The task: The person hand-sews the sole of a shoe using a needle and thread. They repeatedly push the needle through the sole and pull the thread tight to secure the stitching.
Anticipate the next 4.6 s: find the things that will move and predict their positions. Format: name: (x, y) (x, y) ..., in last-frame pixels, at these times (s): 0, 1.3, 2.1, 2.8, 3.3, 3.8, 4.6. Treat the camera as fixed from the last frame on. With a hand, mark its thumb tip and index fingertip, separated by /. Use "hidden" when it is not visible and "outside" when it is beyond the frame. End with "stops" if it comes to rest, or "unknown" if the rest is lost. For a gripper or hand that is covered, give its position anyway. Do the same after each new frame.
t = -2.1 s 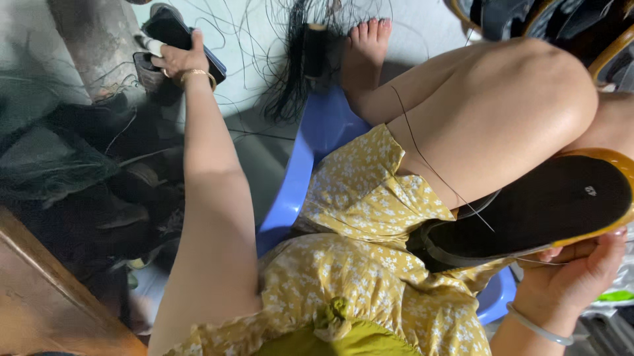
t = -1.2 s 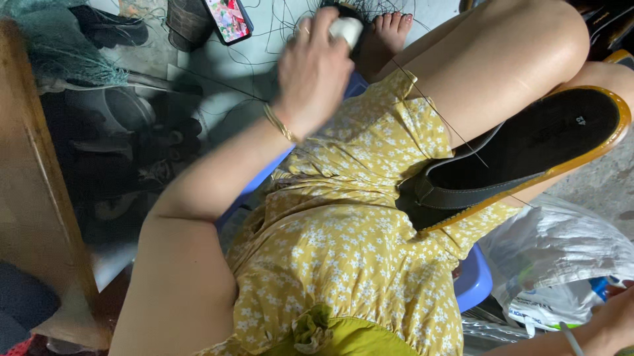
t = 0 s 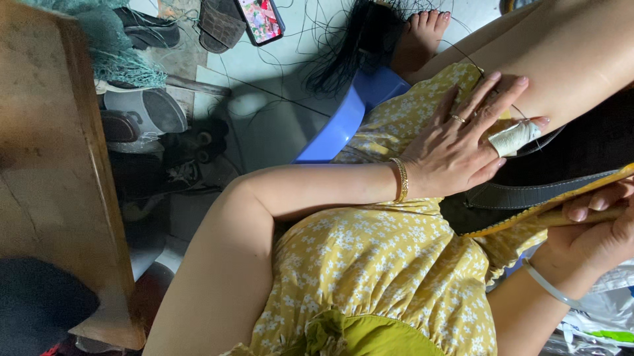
black sandal with amber sole: (560, 173) (550, 173) (585, 164) (585, 164) (585, 164) (585, 166) (586, 170)
wooden-handled sewing awl: (575, 216) (569, 216) (593, 243) (581, 239) (584, 245) (588, 252) (585, 252)
black sewing thread: (515, 109) (513, 107) hidden hidden (524, 138) stops
left hand: (503, 157)/(546, 127) (501, 160)/(542, 131) (496, 139)/(487, 123) (528, 192)/(506, 181) (486, 179)/(494, 165) (525, 205)/(535, 177) (530, 209)/(539, 190)
right hand: outside/(608, 212) (626, 196)/(606, 213) (573, 219)/(572, 233) (563, 224)/(563, 216) (601, 259)/(628, 227) (565, 248)/(581, 211) (569, 250)/(578, 208)

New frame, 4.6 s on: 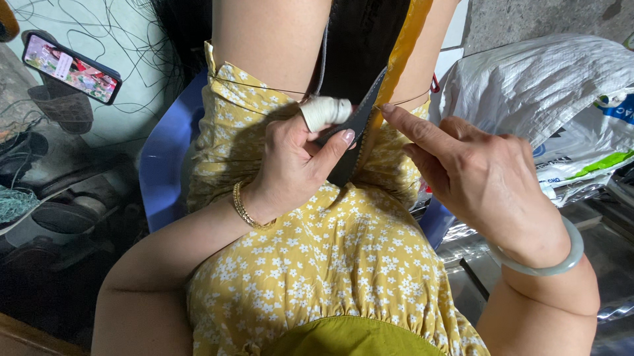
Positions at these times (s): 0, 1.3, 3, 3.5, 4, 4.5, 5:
wooden-handled sewing awl: (421, 146) hidden hidden (421, 164) (423, 158) (425, 137) (414, 136)
black sewing thread: (277, 91) (412, 119) (294, 50) (279, 82) (279, 82) (374, 52) (314, 82)
left hand: (351, 138)/(349, 114) (341, 110)/(343, 114) unknown
right hand: (411, 151)/(390, 109) (460, 175)/(446, 128) (462, 136)/(469, 169) (417, 163)/(398, 126) (421, 160)/(393, 117) (400, 142)/(394, 130) (413, 146)/(408, 96)

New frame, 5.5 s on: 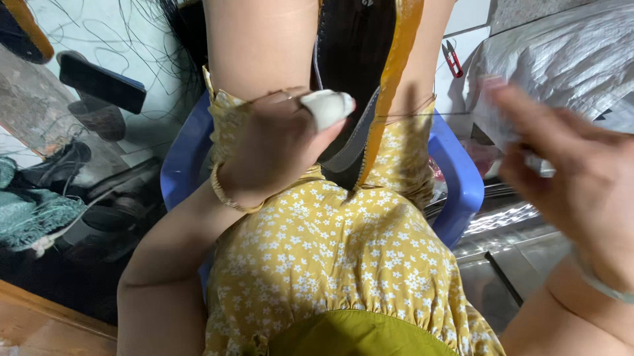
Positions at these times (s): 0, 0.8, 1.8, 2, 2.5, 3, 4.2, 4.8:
black sandal with amber sole: (367, 69) (367, 69) (367, 69) (367, 69) (348, 83) (352, 70) (349, 70) (361, 78)
wooden-handled sewing awl: (537, 163) (496, 113) (462, 129) (454, 132) (404, 99) (416, 141) hidden (398, 127)
black sewing thread: (406, 115) (376, 128) (298, 85) (381, 119) (311, 71) (270, 64) (270, 64) (343, 99)
left hand: (346, 126)/(344, 111) (303, 105)/(271, 114) (249, 80)/(254, 74) (288, 127)/(283, 122) outside/(237, 12) (357, 155)/(306, 144) (356, 132)/(317, 150) (332, 111)/(324, 109)
right hand: (492, 149)/(477, 93) (459, 106)/(457, 106) (436, 125)/(443, 85) (414, 127)/(423, 132) (380, 77)/(395, 109) (411, 143)/(386, 98) (373, 130)/(395, 113) (381, 139)/(404, 82)

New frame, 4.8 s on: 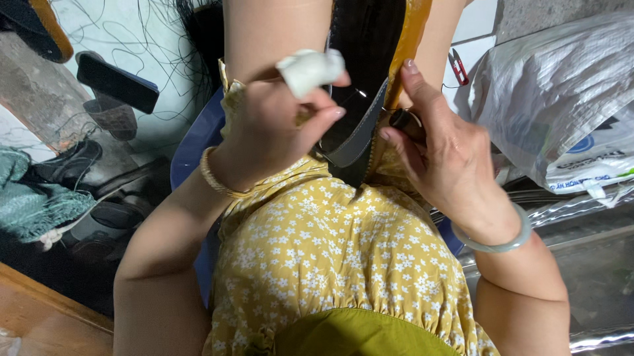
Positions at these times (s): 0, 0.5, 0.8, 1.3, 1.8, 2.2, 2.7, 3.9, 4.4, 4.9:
black sandal with amber sole: (371, 69) (370, 73) (370, 73) (370, 73) (370, 73) (370, 73) (370, 73) (361, 60) (369, 62) (379, 73)
wooden-handled sewing awl: (406, 123) hidden hidden hidden hidden (503, 125) (544, 87) (437, 132) (421, 123) hidden
black sewing thread: (352, 96) (393, 123) (401, 108) (401, 101) (289, 62) (398, 113) (283, 69) (283, 103) (315, 111) (347, 118)
left hand: (341, 106)/(333, 103) (331, 89)/(321, 80) (317, 96)/(308, 89) (339, 99)/(333, 94) (198, 17)/(169, 15) (286, 56)/(305, 72) (184, 17)/(158, 46) (368, 141)/(373, 158) (339, 160)/(341, 142) (351, 133)/(350, 123)
right hand: (388, 135)/(412, 77) (463, 195)/(443, 195) (455, 113)/(438, 117) (456, 114)/(427, 105) (630, 133)/(613, 115) (465, 112)/(456, 130) (534, 86)/(539, 69) (416, 136)/(404, 118) (420, 133)/(411, 96) (428, 142)/(407, 100)

